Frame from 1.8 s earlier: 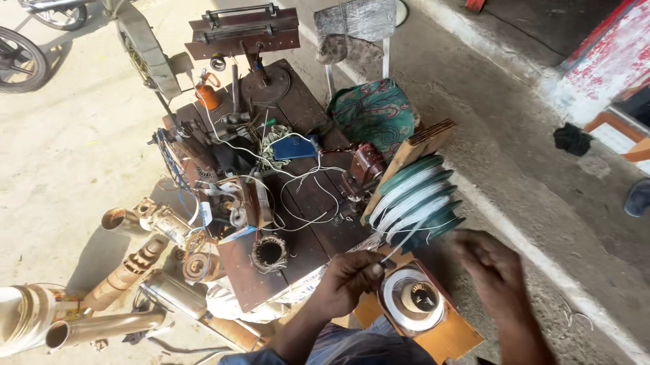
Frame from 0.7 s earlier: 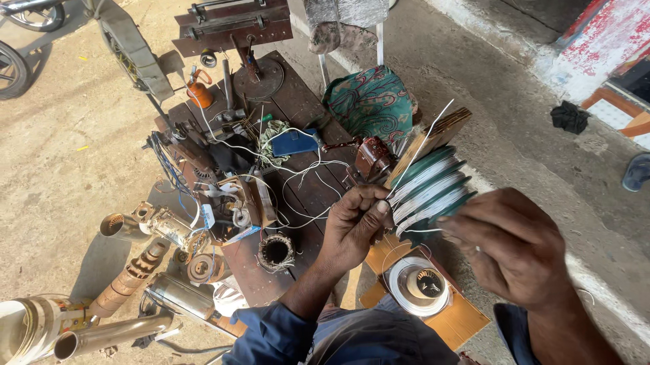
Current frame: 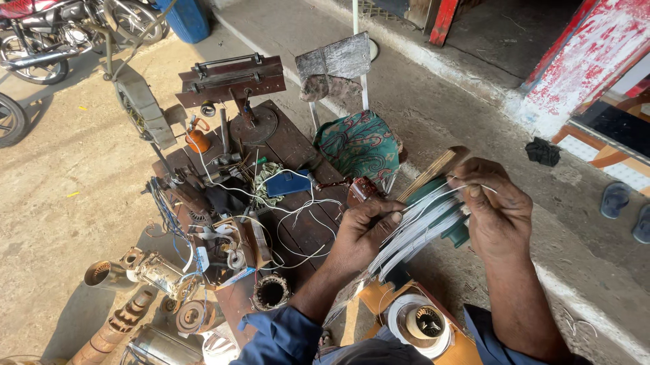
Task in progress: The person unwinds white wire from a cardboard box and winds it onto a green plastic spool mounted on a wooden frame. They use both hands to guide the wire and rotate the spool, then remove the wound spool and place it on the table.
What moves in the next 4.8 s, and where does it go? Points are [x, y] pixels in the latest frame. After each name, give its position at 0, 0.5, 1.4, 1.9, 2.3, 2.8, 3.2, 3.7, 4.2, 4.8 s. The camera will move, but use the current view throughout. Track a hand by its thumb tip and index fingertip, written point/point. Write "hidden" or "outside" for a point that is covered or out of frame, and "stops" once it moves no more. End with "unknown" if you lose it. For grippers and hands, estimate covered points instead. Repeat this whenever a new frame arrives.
white winding wire: [432, 198] [426, 199] [417, 207] [418, 214] [414, 206] [407, 214] [385, 226] [393, 211] [392, 196] [386, 193]
left hand: [399, 219]/[407, 211] [405, 223]/[407, 212] [398, 224]/[399, 213] [395, 224]/[397, 210] [392, 228]/[393, 212] [386, 230]/[388, 217] [382, 228]/[382, 213] [376, 224]/[375, 211] [373, 222]/[372, 209] [374, 220]/[374, 206]
right hand: [473, 191]/[468, 183] [441, 195]/[434, 189] [440, 198]/[429, 200] [429, 221]/[436, 200] [430, 201]/[427, 200] [427, 196]/[429, 197] [423, 234]/[403, 226] [402, 225]/[404, 214] [394, 218]/[410, 224] [389, 213]/[404, 210]

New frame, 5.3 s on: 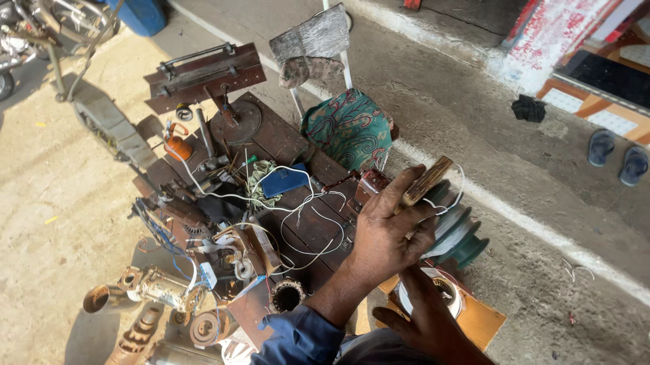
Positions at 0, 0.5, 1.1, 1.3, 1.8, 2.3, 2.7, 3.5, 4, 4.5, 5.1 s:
white winding wire: [447, 209] [441, 209] [451, 210] [453, 207] [437, 205] [426, 197] [450, 182] [463, 188] [465, 182] [465, 187] [469, 187]
left hand: [431, 223]/[433, 209] [438, 220]/[440, 204] [448, 210]/[441, 198] [460, 217]/[455, 189] [477, 179]/[459, 158] [457, 156]/[462, 150] [478, 135]/[492, 141] [490, 133]/[497, 138] stops
right hand: [379, 307]/[392, 258] [487, 242]/[509, 238] [461, 175]/[463, 184] [458, 185]/[458, 194] [457, 186]/[454, 196] [445, 209]/[442, 209] [434, 228]/[425, 222] [377, 260]/[378, 270] [488, 156]/[499, 164] [370, 270]/[376, 278] [419, 220]/[424, 232]

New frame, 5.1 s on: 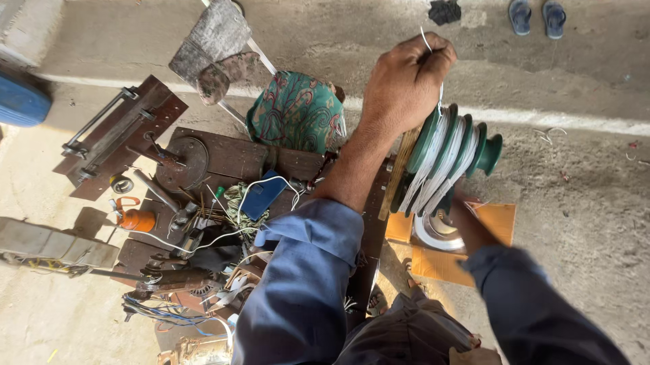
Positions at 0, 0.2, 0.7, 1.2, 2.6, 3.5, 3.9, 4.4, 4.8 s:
right hand: [408, 170]/[418, 179] [388, 239]/[398, 240] [426, 124]/[435, 133] [436, 167]/[451, 160] [392, 231]/[398, 234] [428, 201]/[441, 196] [410, 161]/[416, 166] [466, 87]/[478, 89] [393, 221]/[398, 228]

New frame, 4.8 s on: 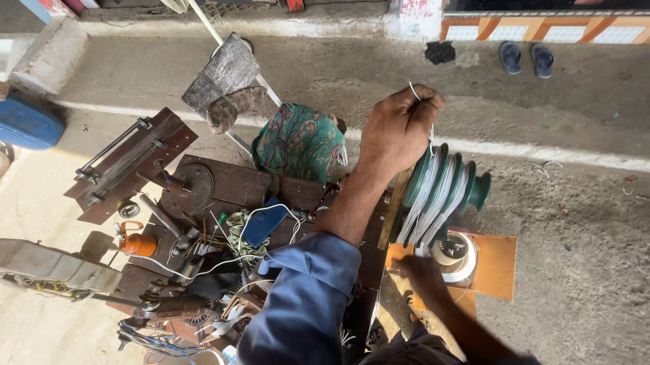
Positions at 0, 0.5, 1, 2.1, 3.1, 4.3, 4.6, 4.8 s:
right hand: [387, 255]/[392, 262] [426, 136]/[433, 141] [419, 243]/[421, 237] [424, 151]/[432, 158] [391, 251]/[397, 258] [445, 116]/[458, 121] [398, 251]/[398, 248] [418, 243]/[429, 244]

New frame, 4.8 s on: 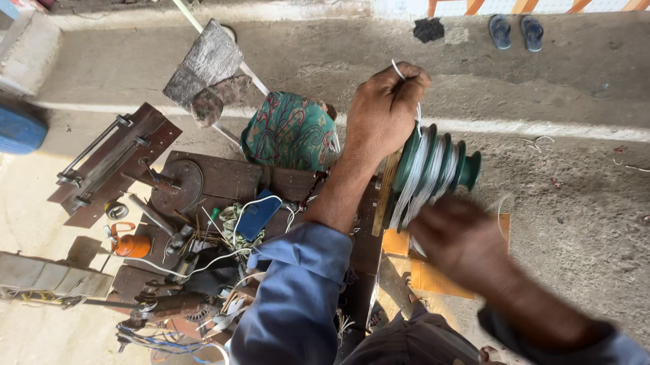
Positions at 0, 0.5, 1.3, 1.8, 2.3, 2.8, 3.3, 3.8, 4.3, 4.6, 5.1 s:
right hand: [409, 227]/[419, 227] [396, 211]/[400, 215] [388, 229]/[396, 234] [431, 93]/[443, 96] [405, 237]/[408, 237] [402, 205]/[404, 209] [438, 94]/[448, 98] [391, 246]/[396, 248] [393, 179]/[402, 185] [398, 249]/[402, 250] [398, 195]/[403, 203]

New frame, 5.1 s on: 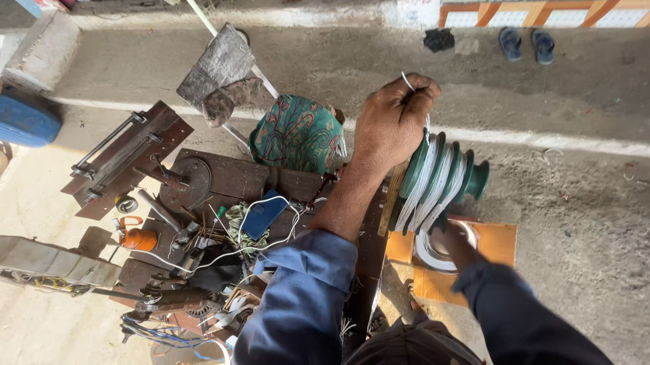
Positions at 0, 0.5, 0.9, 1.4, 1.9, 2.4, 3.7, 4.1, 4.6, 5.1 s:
white winding wire: [429, 145] [430, 145] [431, 146] [429, 144] [428, 144] [425, 144] [429, 144] [424, 147] [407, 170] [410, 215]
left hand: [425, 93]/[436, 91] [424, 96]/[436, 92] [425, 94]/[436, 91] [423, 95]/[435, 92] [423, 94]/[434, 93] [420, 93]/[434, 91] [421, 94]/[435, 91] [417, 102]/[433, 97] [407, 140]/[416, 124] [408, 202]/[406, 192]
right hand: [403, 201]/[408, 209] [443, 141]/[462, 141] [396, 219]/[401, 227] [443, 108]/[453, 110] [396, 256]/[402, 257] [413, 179]/[418, 187] [418, 240]/[420, 241] [434, 130]/[436, 127] [426, 147]/[408, 146] [430, 153]/[419, 156]

